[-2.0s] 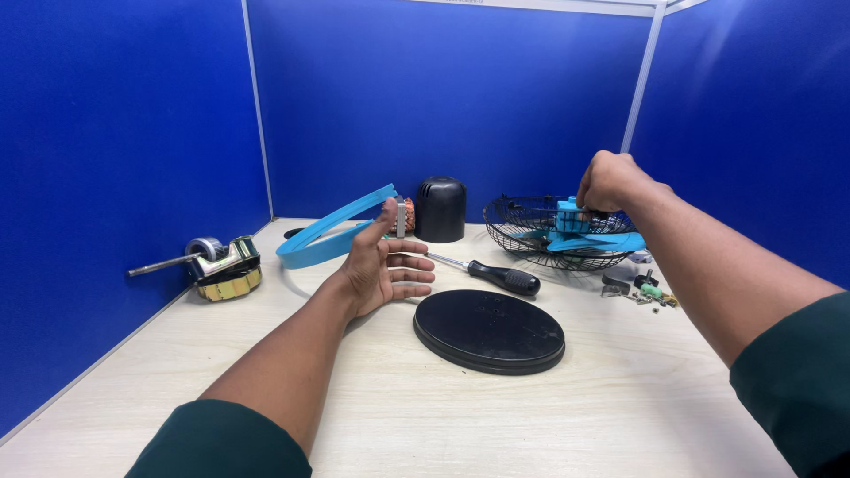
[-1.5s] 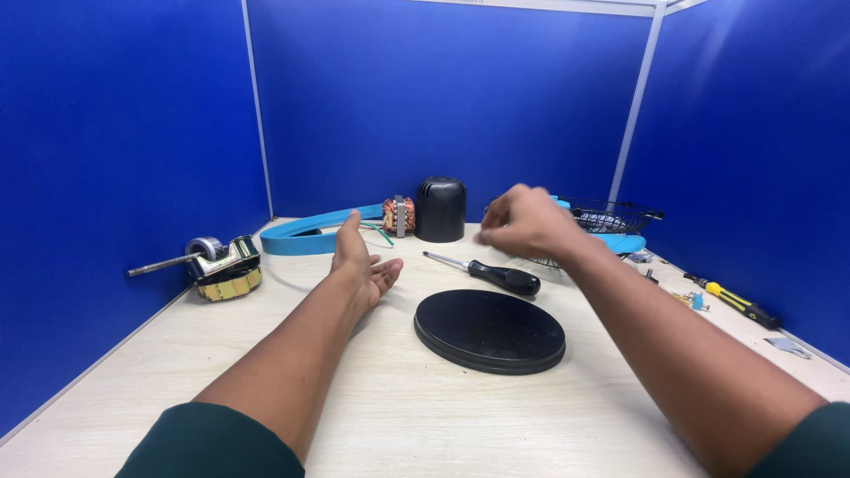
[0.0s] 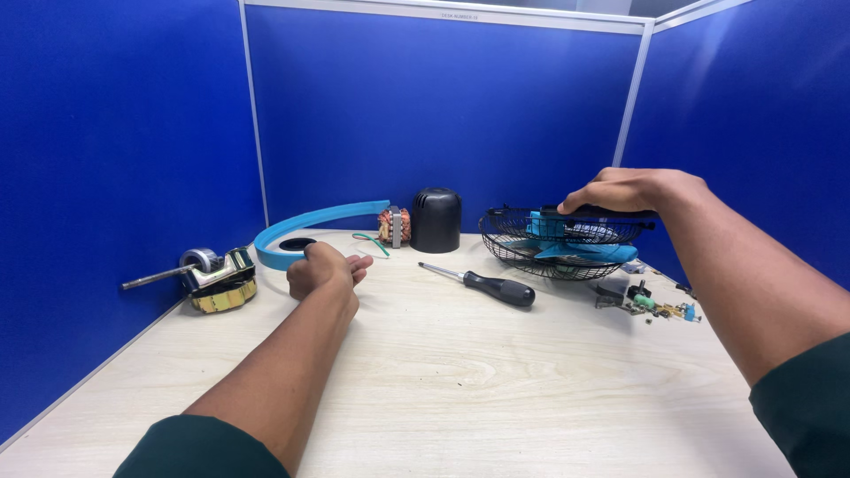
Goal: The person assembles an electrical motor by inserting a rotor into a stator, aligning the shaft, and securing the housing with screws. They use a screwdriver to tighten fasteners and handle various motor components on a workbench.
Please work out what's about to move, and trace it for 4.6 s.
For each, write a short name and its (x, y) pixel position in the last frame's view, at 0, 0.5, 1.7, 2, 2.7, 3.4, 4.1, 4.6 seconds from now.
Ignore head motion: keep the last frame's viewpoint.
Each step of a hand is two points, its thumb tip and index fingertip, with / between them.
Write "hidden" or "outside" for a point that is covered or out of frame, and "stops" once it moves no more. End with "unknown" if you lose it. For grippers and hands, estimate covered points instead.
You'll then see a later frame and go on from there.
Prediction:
curved blue plastic bracket: (286, 227) (325, 186) (518, 164) (562, 173) (571, 207) stops
left hand: (313, 260)/(339, 262) (330, 239)/(362, 247) (400, 225)/(427, 256) (403, 231)/(427, 258) (396, 230)/(420, 256) (402, 261)/(398, 271) (416, 287)/(410, 288) (412, 276)/(402, 274)
right hand: (561, 210)/(579, 210) (553, 204)/(571, 203) (631, 183)/(633, 182) (675, 196)/(682, 195) (672, 206)/(683, 206) (500, 276)/(503, 263) (494, 296)/(495, 279) (512, 299)/(514, 281)

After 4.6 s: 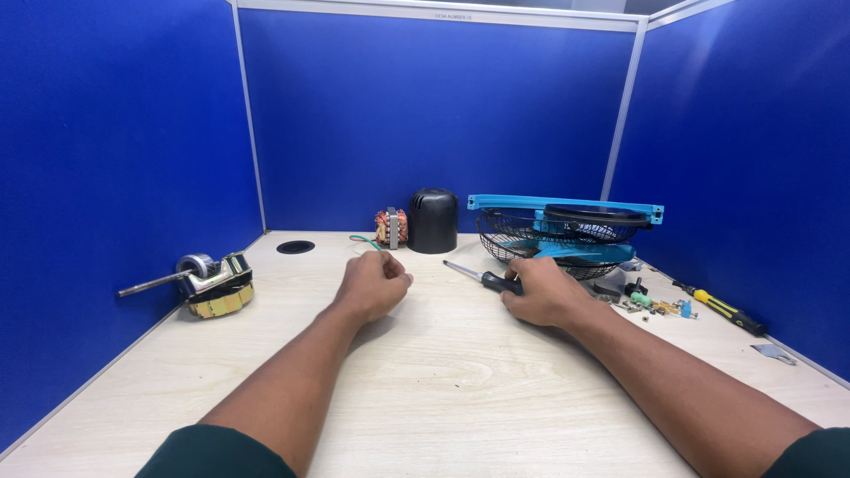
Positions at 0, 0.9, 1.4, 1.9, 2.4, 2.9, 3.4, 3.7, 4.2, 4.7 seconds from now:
black-handled screwdriver: (494, 281) (499, 281) (502, 282) (506, 285) stops
silver rotor with shaft: (193, 268) hidden hidden hidden (436, 286) (465, 265) (506, 256) (511, 257) (517, 265) (516, 289)
silvery brass flanged motor cover: (219, 276) (252, 274) (376, 277) (455, 299) (450, 300) (450, 300) (453, 293) (451, 296) (398, 279) (391, 279)
brass vented motor housing: (220, 299) (241, 311) (365, 309) (455, 324) (447, 327) (447, 327) (449, 328) (445, 328) (388, 305) (386, 305)
left hand: (409, 277)/(400, 276) (253, 308)/(253, 274) (375, 313)/(374, 276) (459, 347)/(467, 275) (386, 285)/(374, 294) (420, 244)/(414, 259) (470, 310)/(436, 262) (454, 326)/(439, 279) (403, 304)/(382, 265) (458, 299)/(450, 227)
right hand: (509, 298)/(511, 280) (512, 300)/(513, 280) (512, 301)/(515, 282) (512, 304)/(515, 282) (490, 272)/(486, 264) (458, 274)/(457, 241) (487, 267)/(496, 243) (493, 268)/(501, 248) (499, 281)/(507, 253) (504, 299)/(511, 278)

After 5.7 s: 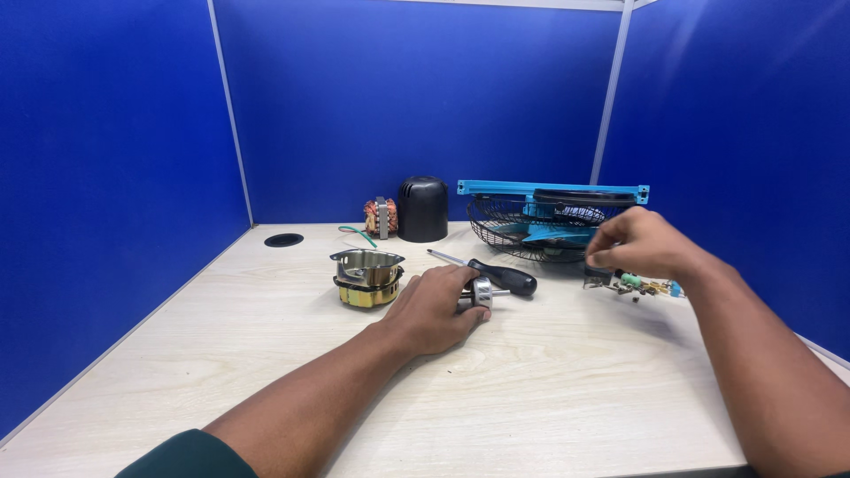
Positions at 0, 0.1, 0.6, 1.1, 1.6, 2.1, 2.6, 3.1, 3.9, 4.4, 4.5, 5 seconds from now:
silver rotor with shaft: (481, 292) (481, 291) (479, 292) (478, 292) (478, 290) (475, 292) (474, 284) (474, 283) (478, 287) (478, 262) (477, 261) (489, 270)
small yellow plastic spacer: hidden hidden hidden (648, 286) (636, 255) (643, 258) (533, 267) (509, 277) (492, 285) (491, 260) (486, 258) (492, 272)
left hand: (490, 317)/(476, 289) (489, 317)/(475, 293) (491, 317)/(477, 299) (489, 315)/(475, 305) (489, 315)/(474, 305) (488, 314)/(473, 305) (486, 306)/(472, 291) (486, 306)/(472, 286) (491, 305)/(478, 287) (489, 284)/(473, 241) (488, 283)/(474, 239) (491, 292)/(495, 243)
right hand: (593, 260)/(593, 259) (622, 264)/(626, 256) (640, 281)/(652, 275) (654, 287)/(655, 276) (645, 260)/(642, 254) (651, 261)/(653, 257) (544, 265)/(536, 259) (519, 279)/(511, 271) (501, 293)/(490, 282) (540, 263)/(524, 255) (546, 262)/(532, 257) (496, 263)/(486, 283)

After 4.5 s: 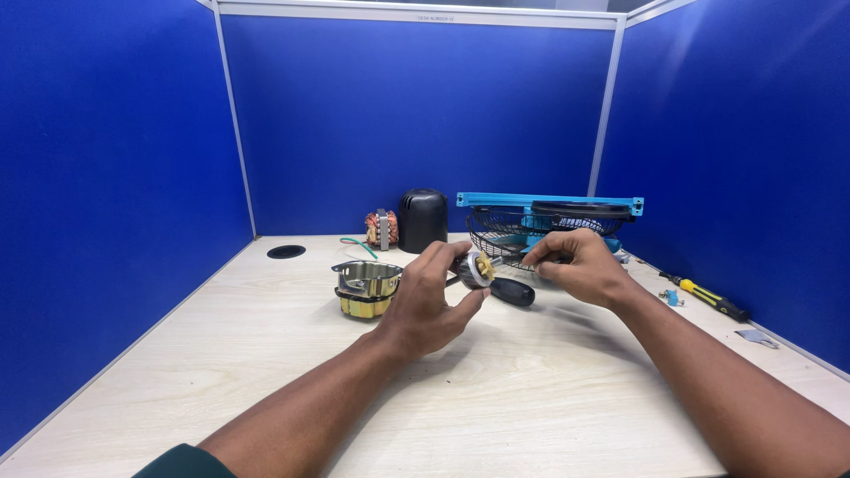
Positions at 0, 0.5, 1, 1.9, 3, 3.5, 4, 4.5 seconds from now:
silver rotor with shaft: (475, 270) (488, 279) (493, 278) (490, 295) (492, 297) (496, 281) (486, 280) (464, 300)
silvery brass flanged motor cover: (367, 278) (367, 278) (367, 278) (328, 255) (295, 287) stops
brass vented motor housing: (365, 304) (365, 304) (365, 304) (365, 304) (399, 294) (452, 309) (469, 321) (468, 323)
small yellow plastic spacer: (485, 267) (490, 280) (491, 290) (490, 310) (492, 312) (496, 294) hidden hidden
left hand: (486, 291)/(473, 248) (490, 301)/(493, 252) (451, 291)/(452, 237) (347, 263)/(300, 237) (417, 314)/(375, 295) (464, 337)/(435, 294) (483, 354)/(463, 284) (482, 354)/(461, 290)
right hand: (544, 271)/(530, 266) (494, 271)/(485, 292) (501, 245)/(492, 260) (493, 265)/(495, 279) (491, 272)/(499, 281) (499, 256)/(502, 260) (488, 258)/(486, 259) (463, 283)/(465, 284)

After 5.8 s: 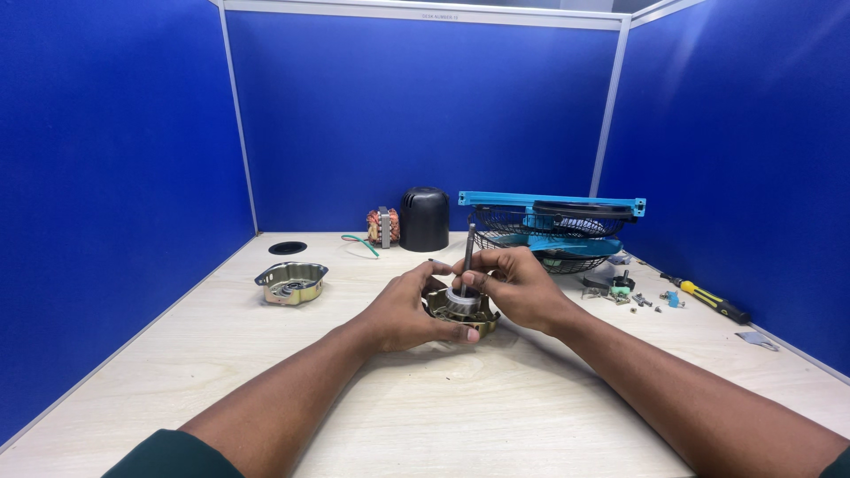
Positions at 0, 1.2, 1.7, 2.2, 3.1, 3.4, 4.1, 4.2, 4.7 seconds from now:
copper-wound stator with green lead: (384, 227) (384, 227) (384, 227) (387, 225) (392, 242) (391, 243) (396, 248) (403, 251) (420, 227)
left hand: (474, 344)/(449, 271) (380, 265)/(359, 241) (409, 275)/(380, 251) (398, 261)/(394, 263) (400, 278)/(386, 290) (387, 244)/(364, 232) (400, 259)/(375, 251) (405, 263)/(380, 255) (410, 217)/(405, 235)
right hand: (461, 278)/(451, 278) (517, 269)/(511, 265) (514, 275)/(507, 272) (509, 277)/(503, 273) (510, 281)/(504, 279) (510, 283)/(503, 279) (507, 284)/(503, 280) (509, 285)/(503, 281) (501, 272)/(495, 265)

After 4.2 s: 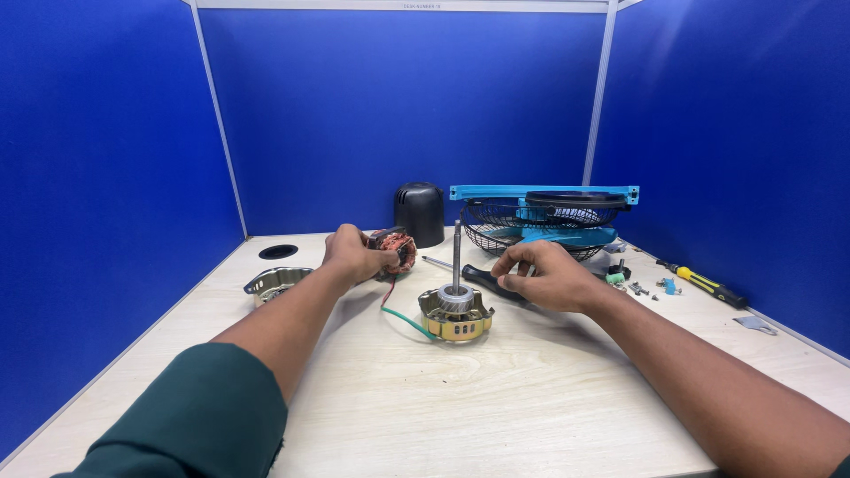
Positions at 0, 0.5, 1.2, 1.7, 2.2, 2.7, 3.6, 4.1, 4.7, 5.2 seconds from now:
silver rotor with shaft: (456, 296) (456, 296) (456, 296) (456, 296) (456, 296) (456, 296) (456, 296) (462, 257) (463, 258) (460, 264)
copper-wound stator with green lead: (392, 251) (406, 226) (465, 187) (472, 185) (445, 223) (445, 260) (456, 285) (460, 290) stops
left hand: (397, 262)/(371, 254) (398, 215)/(394, 233) (444, 163)/(455, 197) (438, 228)/(442, 227) (444, 306)/(444, 259) (435, 298)/(433, 251) (437, 329)/(441, 273) (448, 343)/(446, 277) (456, 339)/(439, 249) (455, 339)/(430, 252)
right hand: (503, 280)/(497, 277) (494, 268)/(488, 261) (477, 211)/(490, 176) (496, 192)/(480, 194) (472, 230)/(460, 212) (474, 262)/(459, 249) (483, 304)/(475, 269) (487, 317)/(467, 280) (473, 311)/(459, 275) (470, 319)/(457, 281)

